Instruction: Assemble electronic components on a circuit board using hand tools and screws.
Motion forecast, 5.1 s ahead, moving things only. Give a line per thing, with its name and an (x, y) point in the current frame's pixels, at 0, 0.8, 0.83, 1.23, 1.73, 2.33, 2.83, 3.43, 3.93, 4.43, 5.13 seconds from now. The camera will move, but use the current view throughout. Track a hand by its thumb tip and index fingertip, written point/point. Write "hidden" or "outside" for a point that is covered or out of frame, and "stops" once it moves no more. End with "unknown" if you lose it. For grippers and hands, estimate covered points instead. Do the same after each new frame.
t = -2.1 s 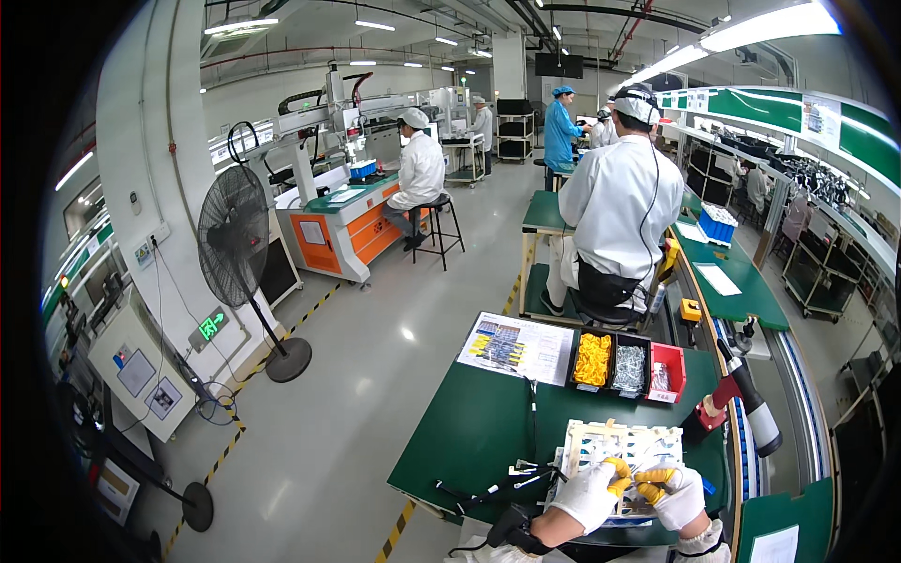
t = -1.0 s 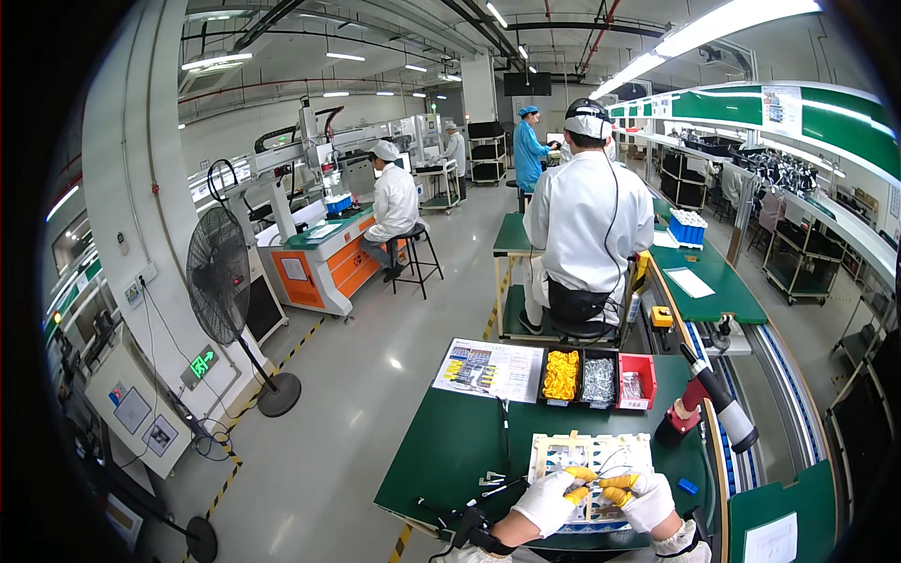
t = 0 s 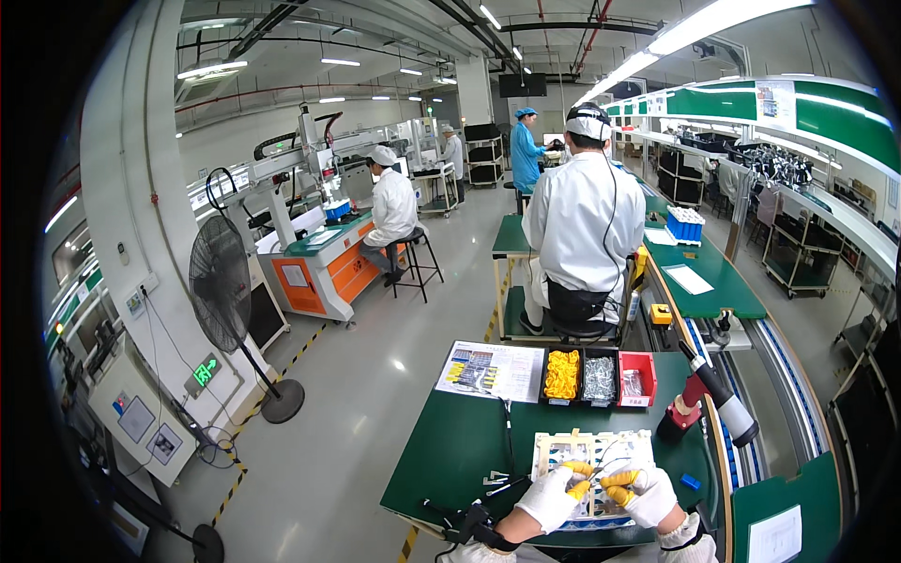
thin black wires with terminals: (601, 467) (569, 468) (571, 468) (571, 472) (582, 463) (580, 488) (601, 467) (600, 471) (597, 474) (590, 480) (584, 476)
left hand: (587, 485)/(586, 474) (559, 485)/(561, 478) (557, 484)/(559, 477) (565, 485)/(559, 481) (570, 488)/(568, 480) (574, 491)/(576, 482) (579, 495)/(583, 476) (591, 497)/(595, 474) (588, 487)/(589, 480) (592, 484)/(583, 480) (577, 491)/(568, 488)
right hand: (608, 491)/(603, 482) (595, 488)/(582, 479) (595, 487)/(582, 477) (581, 492)/(573, 480) (599, 489)/(596, 483) (607, 504)/(604, 496) (610, 492)/(610, 472) (603, 490)/(602, 485) (604, 495)/(602, 489) (605, 496)/(604, 490) (598, 499)/(598, 493)

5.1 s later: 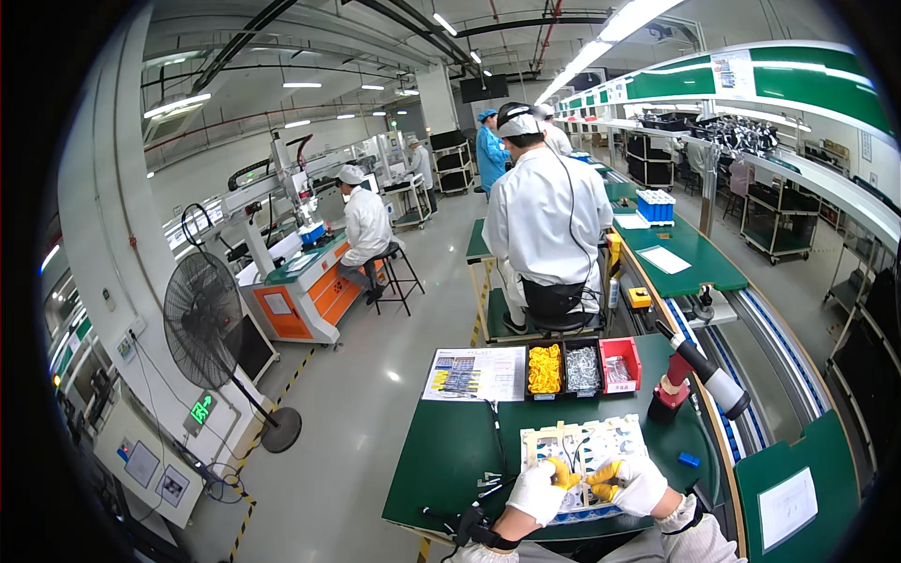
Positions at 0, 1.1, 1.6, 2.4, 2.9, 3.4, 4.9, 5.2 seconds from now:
right hand: (593, 489)/(592, 483) (579, 494)/(570, 483) (584, 492)/(574, 480) (591, 483)/(587, 475) (588, 484)/(585, 473) (593, 489)/(589, 480) stops

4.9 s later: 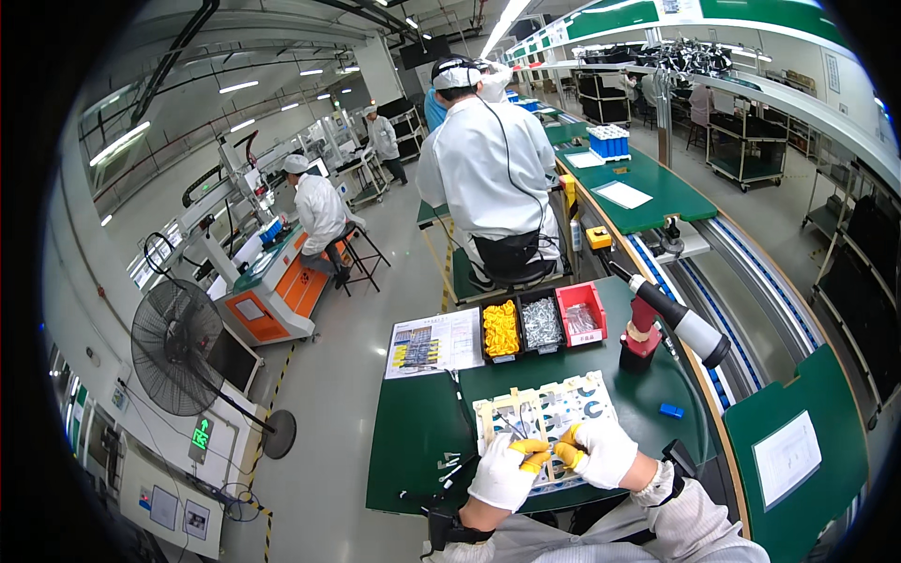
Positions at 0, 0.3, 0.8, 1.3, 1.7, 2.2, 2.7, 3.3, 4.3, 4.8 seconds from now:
thin black wires with terminals: (522, 432) (527, 428) (543, 420) (557, 418) (558, 408) (559, 406) (559, 407) (545, 415) (542, 420) (553, 442)
left hand: (545, 458)/(541, 449) (544, 455)/(540, 445) (552, 450)/(553, 436) (560, 451)/(559, 439) (567, 447)/(567, 428) (566, 439)/(569, 428) (568, 439)/(565, 430) (555, 447)/(554, 430) (547, 452)/(540, 444) (547, 456)/(541, 448)
right hand: (560, 449)/(565, 450) (559, 447)/(565, 448) (569, 444)/(575, 444) (579, 349)/(588, 345) (556, 323)/(561, 319) (567, 325)/(569, 324) (558, 325)/(560, 324) (546, 307)/(545, 303) (568, 446)/(564, 431) (570, 452)/(562, 445)

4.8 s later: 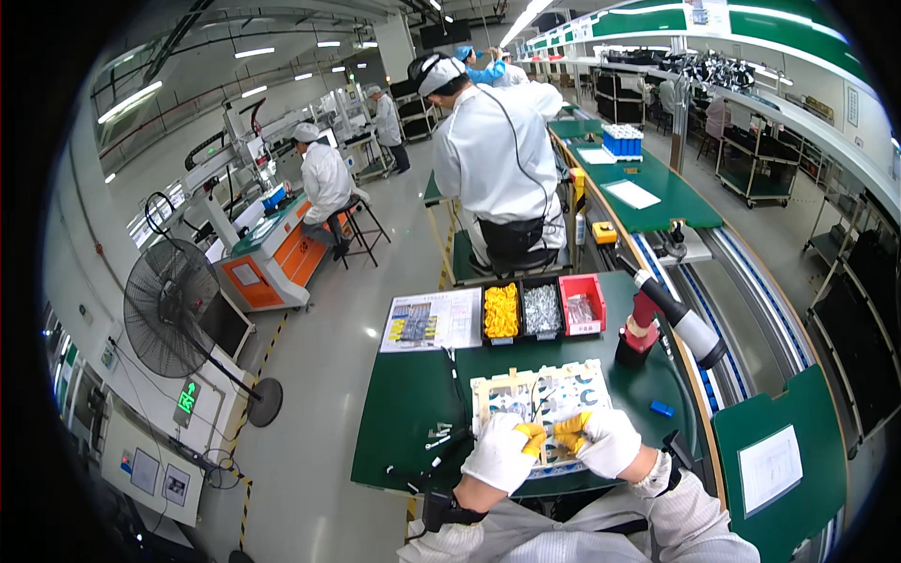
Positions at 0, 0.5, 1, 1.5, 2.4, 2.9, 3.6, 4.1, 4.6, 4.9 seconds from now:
red and black pneumatic rivet gun: (659, 301) (659, 301) (659, 301) (659, 301) (659, 301) (660, 300) (672, 304) (642, 414) (633, 417) (626, 417)
thin black wires with terminals: (548, 426) (552, 423) (556, 423) (560, 425) (554, 430) (559, 422) (560, 423) (571, 421) stops
left hand: (540, 441)/(535, 432) (544, 449)/(543, 435) (547, 451)/(548, 438) (537, 460)/(544, 445) (530, 451)/(535, 438) (543, 448)/(544, 443) (549, 445)/(543, 440) (545, 445)/(545, 441) (548, 447)/(554, 439) (550, 448)/(556, 440)
right hand: (564, 438)/(556, 431) (573, 441)/(573, 438) (577, 448)/(573, 442) (574, 452)/(570, 450) (574, 452)/(568, 445) (637, 335)/(653, 318) (649, 345)/(644, 332) (640, 443)/(630, 425) stops

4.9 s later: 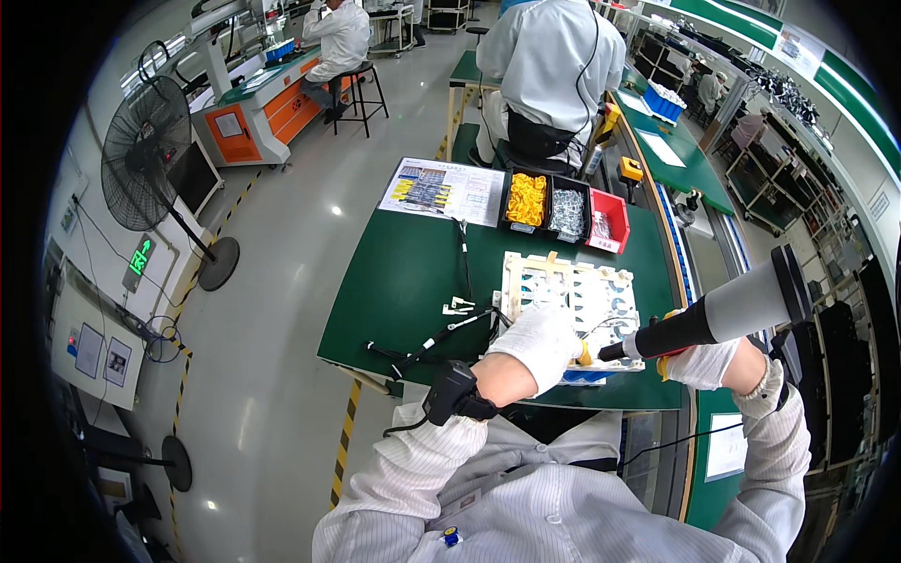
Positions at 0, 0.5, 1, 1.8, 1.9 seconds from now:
red and black pneumatic rivet gun: (683, 331) (681, 333) (656, 324) (684, 271) (684, 271)
left hand: (568, 353)/(573, 346) (569, 354)/(574, 348) (570, 353)/(567, 346) (547, 356)/(558, 346) (546, 355)/(558, 345)
right hand: (666, 364)/(661, 348) (668, 365)/(658, 347) (648, 350)/(641, 337) (660, 258)/(660, 256) (658, 259)/(659, 257)

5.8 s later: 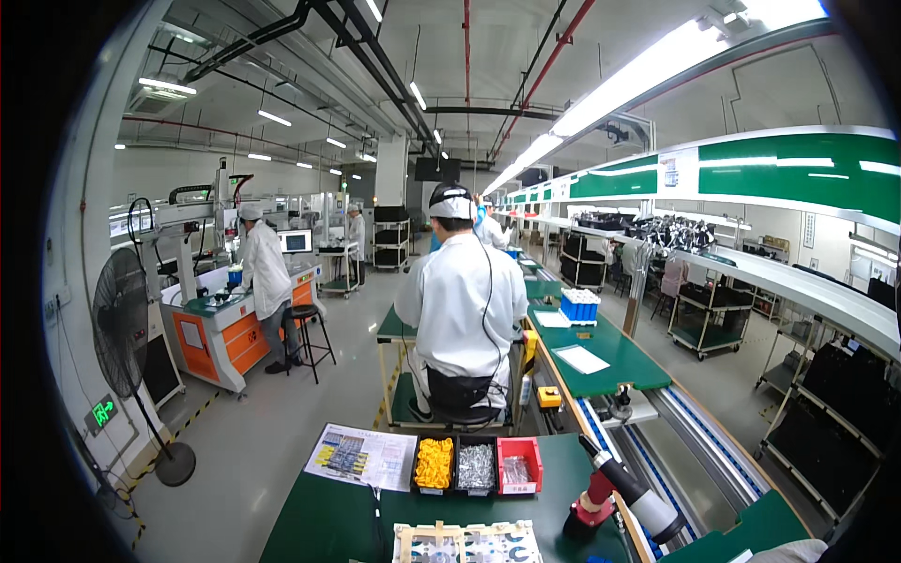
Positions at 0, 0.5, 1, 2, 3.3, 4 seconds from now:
thin black wires with terminals: hidden hidden (501, 559) (469, 562) outside (472, 562)

